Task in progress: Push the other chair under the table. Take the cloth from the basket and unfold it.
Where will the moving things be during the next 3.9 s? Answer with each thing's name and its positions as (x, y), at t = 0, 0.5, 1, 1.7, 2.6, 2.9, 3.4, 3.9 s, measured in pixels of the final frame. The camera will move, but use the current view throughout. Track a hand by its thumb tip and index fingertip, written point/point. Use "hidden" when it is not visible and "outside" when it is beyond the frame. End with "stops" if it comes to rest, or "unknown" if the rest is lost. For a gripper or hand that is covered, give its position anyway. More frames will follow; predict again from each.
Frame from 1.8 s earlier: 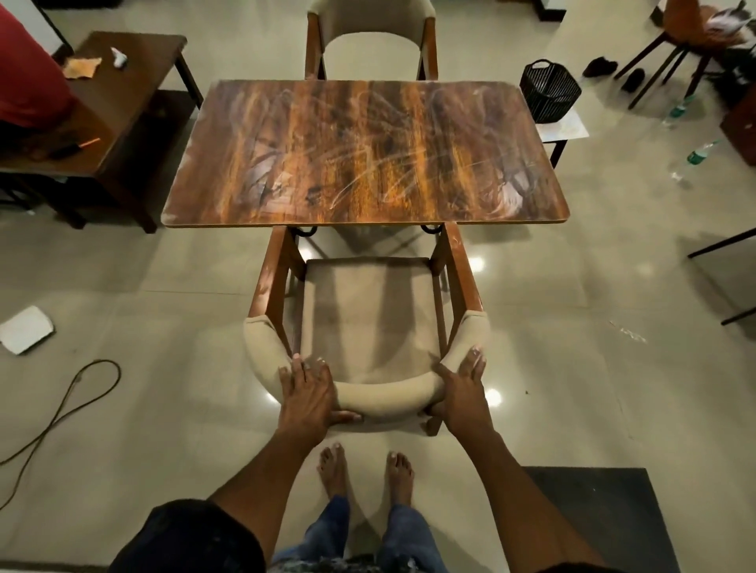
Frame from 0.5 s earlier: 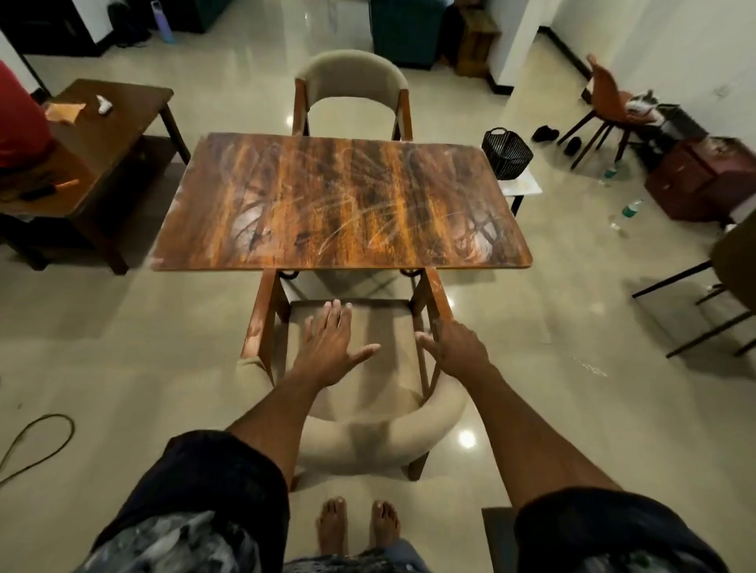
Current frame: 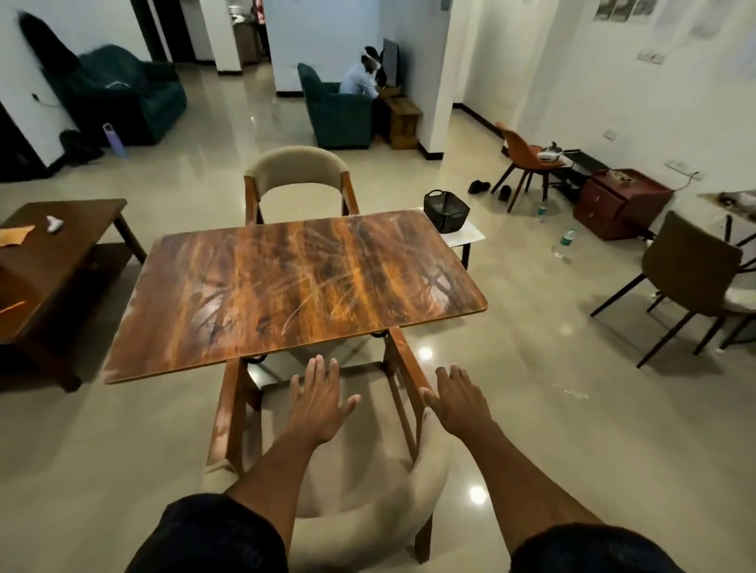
left hand: (357, 391)/(331, 356) (464, 375)/(439, 341) (548, 382)/(522, 346) (556, 336)/(531, 312) (556, 287)/(533, 269) (564, 277)/(540, 261) (542, 247)/(521, 236) (536, 233)/(516, 224)
right hand: (421, 380)/(440, 377) (516, 364)/(530, 350) (618, 386)/(630, 380) (618, 330)/(624, 338) (601, 291)/(606, 289) (601, 275)/(605, 273) (576, 245)/(577, 244) (564, 227)/(566, 228)

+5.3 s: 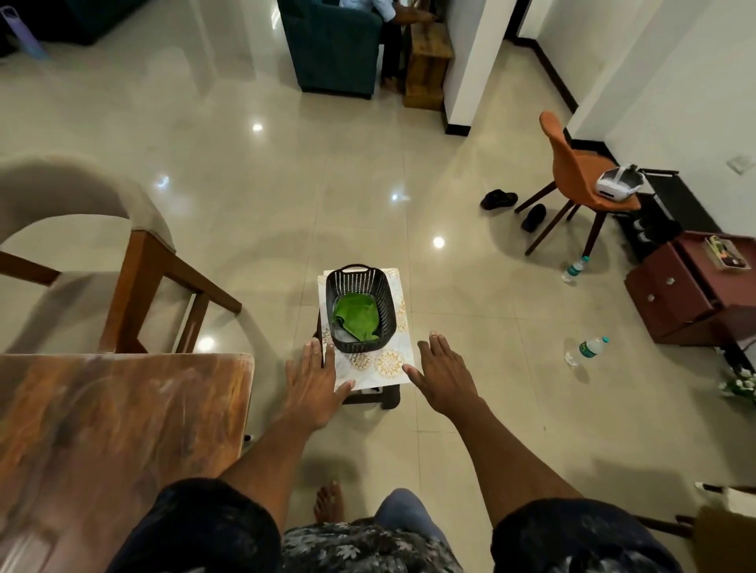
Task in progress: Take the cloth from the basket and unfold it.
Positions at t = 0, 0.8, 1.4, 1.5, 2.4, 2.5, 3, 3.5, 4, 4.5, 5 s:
green cloth: (357, 315) (357, 315) (355, 308) (355, 313) (356, 300) (362, 291) (371, 255) (361, 217) (352, 214) (355, 215) (371, 212)
left hand: (350, 375)/(326, 340) (341, 295)/(316, 277) (351, 316)/(345, 307) (350, 320)/(345, 318) (343, 288)/(358, 301) (343, 276)/(363, 289) (364, 237)/(361, 230) (355, 196)/(360, 187) (328, 204)/(326, 192) (298, 204)/(301, 186) (326, 239)/(326, 240)
right hand: (408, 362)/(423, 344) (372, 285)/(381, 271) (368, 310)/(368, 295) (371, 311)/(370, 296) (362, 278)/(361, 275) (365, 261)/(364, 259) (390, 240)/(395, 237) (358, 180)/(368, 192) (382, 189)/(388, 201) (416, 203)/(418, 210) (404, 147)/(398, 158)

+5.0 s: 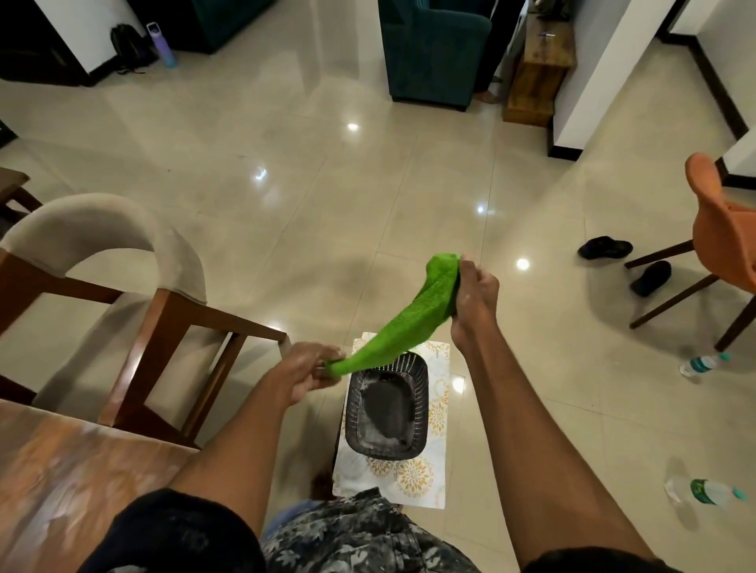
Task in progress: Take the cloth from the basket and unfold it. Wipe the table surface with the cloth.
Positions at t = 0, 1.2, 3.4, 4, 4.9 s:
green cloth: (408, 325) (372, 340) outside outside outside
left hand: (338, 361)/(341, 357) (302, 324)/(298, 319) outside outside outside
right hand: (462, 258)/(450, 271) (431, 286)/(441, 292) outside outside outside

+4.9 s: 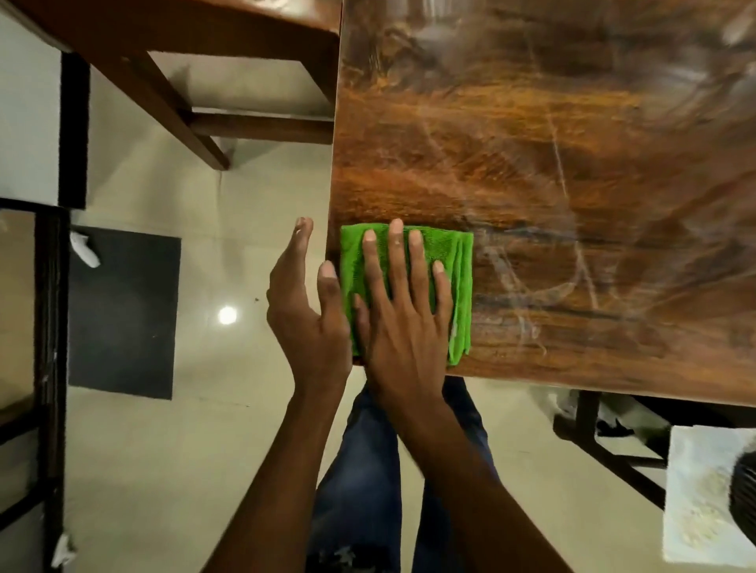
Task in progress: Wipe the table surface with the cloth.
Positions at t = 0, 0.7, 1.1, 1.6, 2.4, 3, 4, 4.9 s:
green cloth: (406, 292) (372, 279) (471, 272) (412, 284) (501, 286) (517, 246) (566, 263) (602, 221)
left hand: (321, 263)/(305, 226) (299, 245)/(277, 210) (331, 248)/(303, 207) (367, 205)/(348, 158) (409, 221)/(392, 158) (395, 139)/(372, 86) (474, 170)/(460, 102) (502, 199)/(487, 128)
right hand: (361, 293)/(382, 238) (327, 292)/(341, 237) (446, 264)/(474, 210) (375, 291)/(395, 234) (476, 293)/(506, 238) (489, 244)/(523, 185) (531, 261)/(576, 204) (570, 220)/(620, 160)

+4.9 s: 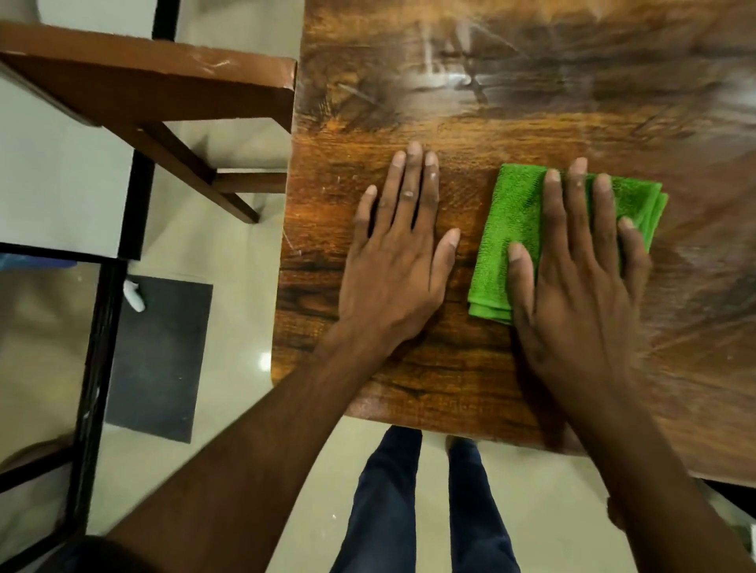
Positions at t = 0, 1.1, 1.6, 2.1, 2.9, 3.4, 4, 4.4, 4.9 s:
green cloth: (565, 248) (431, 320) (534, 355) (701, 241) (627, 214) (501, 324) (418, 319) (341, 237) (390, 366)
left hand: (450, 228)/(426, 158) (329, 264)/(311, 207) (343, 265)/(314, 205) (557, 254)/(531, 180) (520, 212)/(498, 146) (380, 200)/(359, 141) (317, 283)/(278, 229) (279, 282)/(245, 236) (311, 227)/(276, 174)
right hand: (527, 248)/(575, 180) (398, 328)/(419, 262) (502, 362)/(541, 301) (661, 238)/(722, 173) (586, 213)/(623, 138) (454, 336)/(481, 267) (379, 334)/(395, 266) (302, 252)/(309, 186) (357, 387)/(362, 320)

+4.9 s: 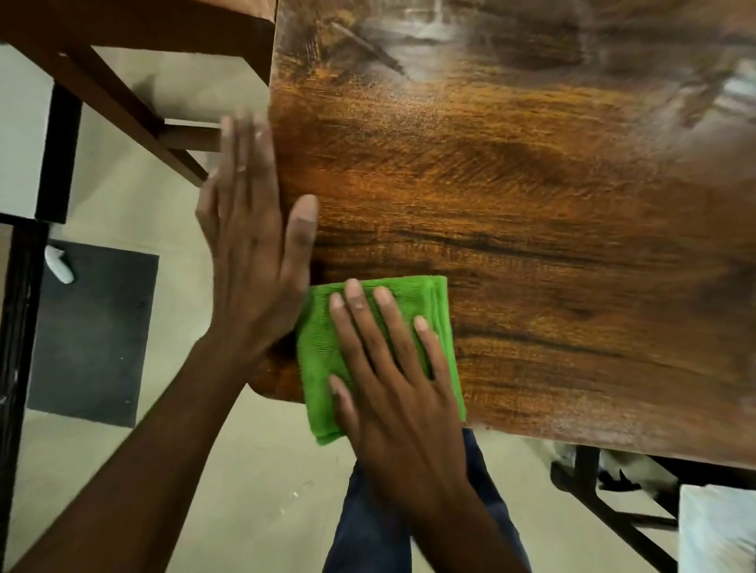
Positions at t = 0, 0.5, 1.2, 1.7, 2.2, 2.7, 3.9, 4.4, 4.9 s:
green cloth: (378, 354) (510, 303) (388, 310) (463, 308) (735, 333) (740, 240) outside outside outside
left hand: (295, 193)/(251, 125) (420, 273)/(392, 199) (301, 336)/(284, 270) (401, 324)/(388, 252) (544, 283)/(531, 209) (553, 282)/(548, 206) (540, 280)/(533, 206) (523, 276)/(510, 199) outside
right hand: (340, 376)/(350, 303) (462, 300)/(510, 233) (333, 319)/(359, 245) (418, 311)/(440, 243) (683, 331)/(734, 266) (710, 235)/outside outside outside outside

